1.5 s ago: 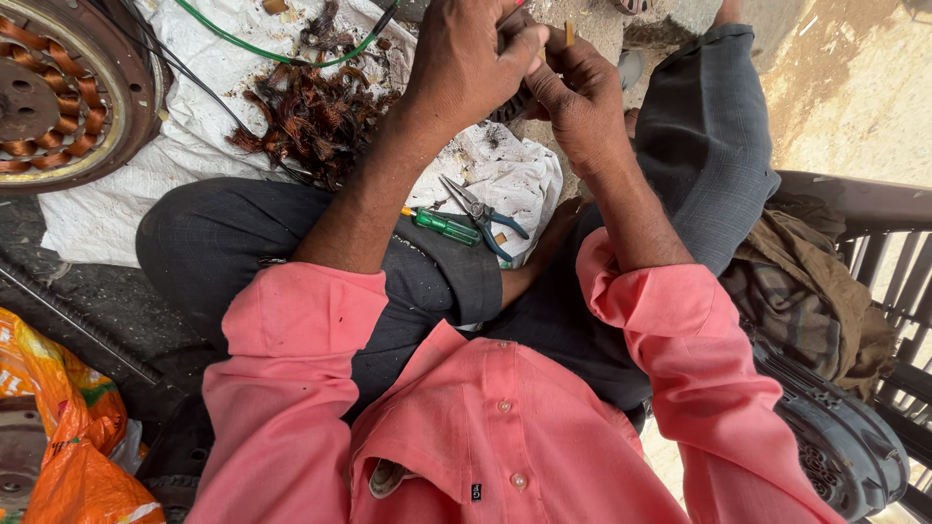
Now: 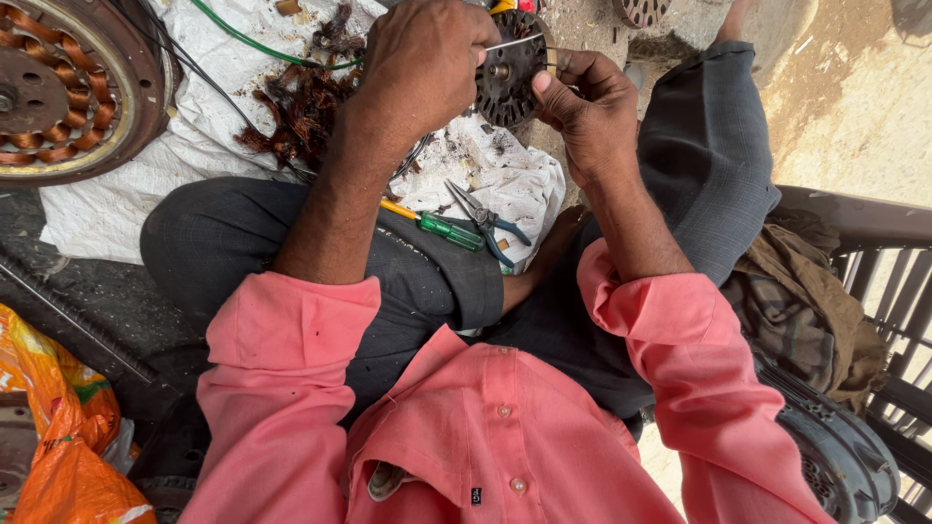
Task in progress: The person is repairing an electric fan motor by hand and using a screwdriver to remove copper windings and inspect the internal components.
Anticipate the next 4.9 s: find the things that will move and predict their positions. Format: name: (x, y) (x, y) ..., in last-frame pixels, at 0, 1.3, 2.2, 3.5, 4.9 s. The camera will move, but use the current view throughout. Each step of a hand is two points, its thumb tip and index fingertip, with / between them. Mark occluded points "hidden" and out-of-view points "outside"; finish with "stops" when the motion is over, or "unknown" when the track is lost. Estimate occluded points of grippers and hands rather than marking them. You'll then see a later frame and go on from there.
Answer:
slotted round metal stator core with shaft: (513, 70) (520, 71) (532, 70) (522, 78) (513, 80)
blue-handled screwdriver: (488, 49) (506, 66) hidden (508, 67) (490, 66)
left hand: (481, 54)/(484, 49) (494, 65)/(496, 63) (512, 68)/(504, 66) (478, 48)/(479, 58) (468, 65)/(470, 60)
right hand: (540, 77)/(552, 68) (542, 84)/(555, 56) (537, 91)/(546, 51) (566, 57)/(553, 54) (554, 64)/(549, 55)

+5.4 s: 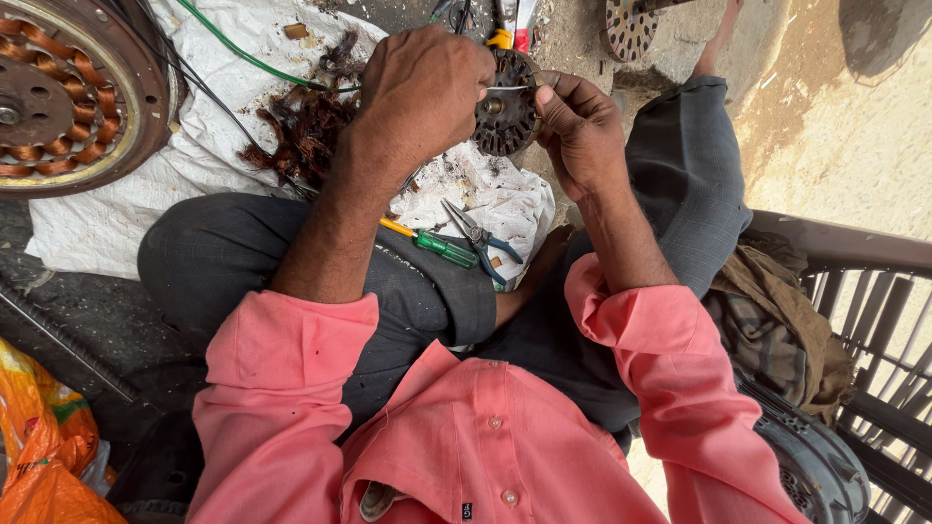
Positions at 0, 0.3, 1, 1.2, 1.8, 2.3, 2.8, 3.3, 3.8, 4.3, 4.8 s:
slotted round metal stator core with shaft: (507, 103) (505, 102) (519, 103) (522, 103) (523, 103) (533, 78) (512, 109) (513, 106) (524, 77) (519, 113) (506, 104)
blue-handled screwdriver: (488, 89) (483, 100) (510, 89) (519, 90) (513, 93) (450, 88) (495, 99) (499, 93) (438, 100) (512, 68) (482, 57)
left hand: (470, 91)/(470, 88) (470, 97)/(471, 95) (488, 88)/(493, 86) (498, 92)/(496, 90) (492, 92)/(492, 95) (537, 92)/(512, 92) (480, 88)/(467, 92) (481, 83)/(469, 88) (524, 94)/(503, 98) (495, 80)/(499, 76) (469, 86)/(466, 76)
right hand: (544, 91)/(537, 82) (543, 92)/(538, 82) (554, 84)/(549, 91) (553, 85)/(548, 91) (556, 83)/(551, 91) (555, 85)/(548, 83) (541, 90)/(540, 96) (541, 90)/(545, 102) (540, 95)/(536, 86) (543, 89)/(542, 95) (540, 88)/(534, 82)

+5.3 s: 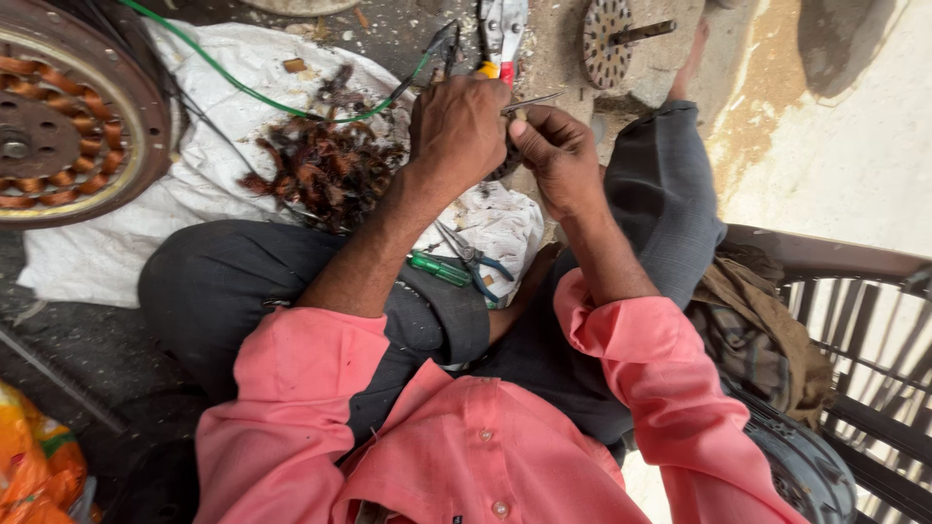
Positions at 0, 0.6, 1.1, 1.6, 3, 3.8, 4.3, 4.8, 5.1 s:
slotted round metal stator core with shaft: (505, 146) (496, 121) (496, 121) (504, 89) (508, 97) (513, 99) (514, 125) (519, 127) (512, 100)
blue-handled screwdriver: (510, 106) (482, 114) (478, 111) (439, 122) (421, 115) (493, 133) (493, 98) (492, 120) (502, 135)
left hand: (495, 115)/(488, 114) (465, 112)/(469, 118) (455, 113)/(467, 110) (506, 124)/(496, 128) (509, 118)/(501, 116) (511, 125)/(509, 128) (498, 108)/(496, 98) (513, 118)/(507, 117) (512, 126)/(509, 121)
right hand: (511, 126)/(507, 118) (533, 115)/(527, 125) (530, 116)/(525, 126) (533, 121)/(526, 119) (533, 121)/(525, 119) (535, 119)/(530, 115) (564, 103)/(555, 110) (540, 113)/(535, 121) (539, 111)/(533, 113)

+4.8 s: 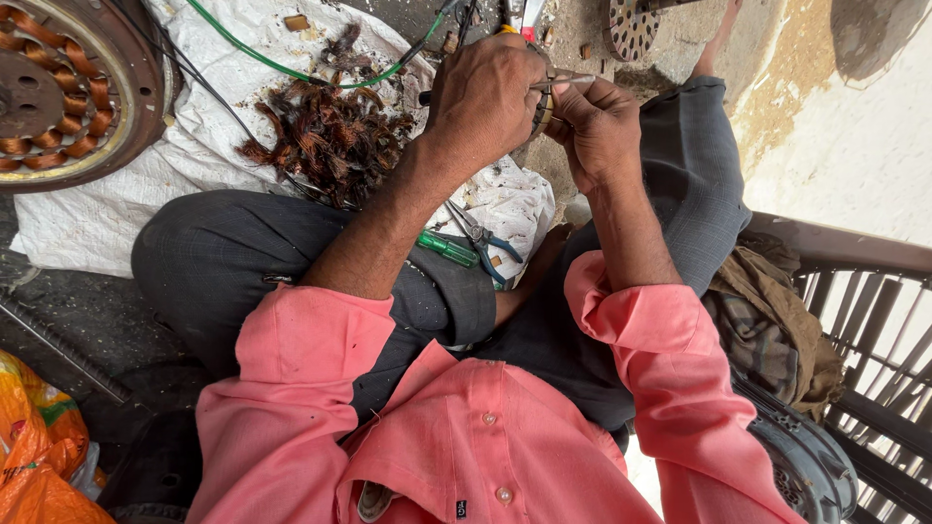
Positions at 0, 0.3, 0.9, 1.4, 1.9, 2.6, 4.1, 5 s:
slotted round metal stator core with shaft: (539, 96) (532, 65) (529, 95) (529, 98) (530, 100) (529, 100) stops
blue-handled screwdriver: (510, 87) (519, 105) (475, 84) (471, 85) (470, 85) (464, 83) (449, 82) (384, 78)
left hand: (532, 86)/(527, 84) (531, 94)/(528, 89) (497, 84)/(508, 73) (504, 78)/(507, 77) (501, 81)/(504, 84) (501, 71)/(502, 79) (498, 62)/(490, 65) (494, 47)/(498, 38)

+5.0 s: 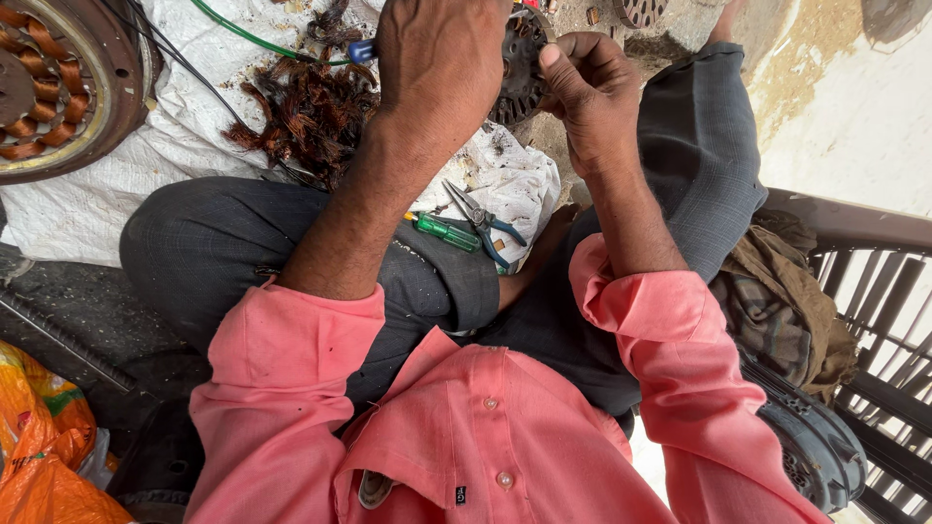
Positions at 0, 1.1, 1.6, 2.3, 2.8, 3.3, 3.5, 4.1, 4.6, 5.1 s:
slotted round metal stator core with shaft: (521, 70) (513, 95) (567, 74) (573, 77) (540, 109) (534, 107) (536, 106) (565, 113) (538, 112) (551, 117)
blue-handled screwdriver: (371, 49) (503, 22) (531, 34) (572, 50) (518, 81) (509, 83) (514, 80) (520, 76) (525, 73) hidden
left hand: (489, 11)/(493, 1) (490, 44)/(487, 45) (564, 88)/(525, 84) (569, 66)/(569, 73) (507, 74)/(509, 70) (489, 72)/(496, 64) (494, 69)/(497, 61) (537, 92)/(514, 75) (503, 72)/(491, 67) (527, 84)/(507, 80)
right hand: (552, 52)/(553, 46) (518, 118)/(533, 83) (569, 96)/(590, 55) (613, 68)/(590, 53) (581, 75)/(564, 82) (575, 75)/(558, 82) (573, 75)/(557, 78) (554, 88)/(557, 54) (565, 78)/(552, 73) (564, 77)/(554, 66)

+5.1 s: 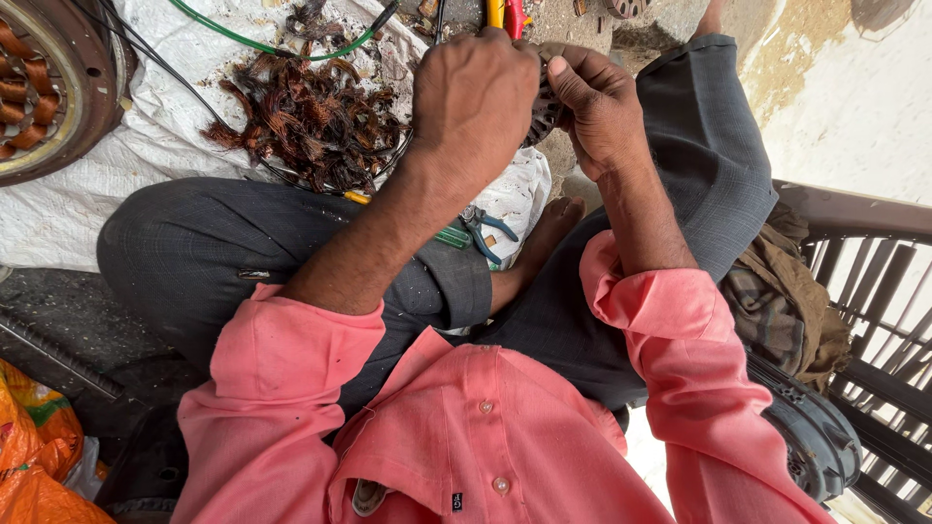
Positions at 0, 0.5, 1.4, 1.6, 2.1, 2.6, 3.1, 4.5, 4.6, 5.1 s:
slotted round metal stator core with shaft: (543, 105) (530, 100) (536, 100) (546, 102) (551, 98) (523, 100) (525, 98) (520, 101) (523, 105) (538, 82)
blue-handled screwdriver: hidden hidden hidden hidden hidden (483, 31) hidden hidden (491, 55) (507, 80)
left hand: (518, 70)/(497, 65) (493, 67)/(475, 63) (506, 62)/(486, 54) (522, 73)/(491, 62) (515, 72)/(496, 62) (460, 32)/(458, 18) (477, 48)/(469, 40) outside (465, 36)/(462, 33) (505, 99)/(530, 70)
right hand: (556, 62)/(546, 51) (554, 63)/(541, 60) (561, 63)/(553, 64) (561, 61)/(551, 65) (564, 60)/(549, 56) (554, 66)/(550, 69) (565, 55)/(549, 75) (560, 58)/(542, 77) (565, 55)/(546, 72) (589, 45)/(564, 53)

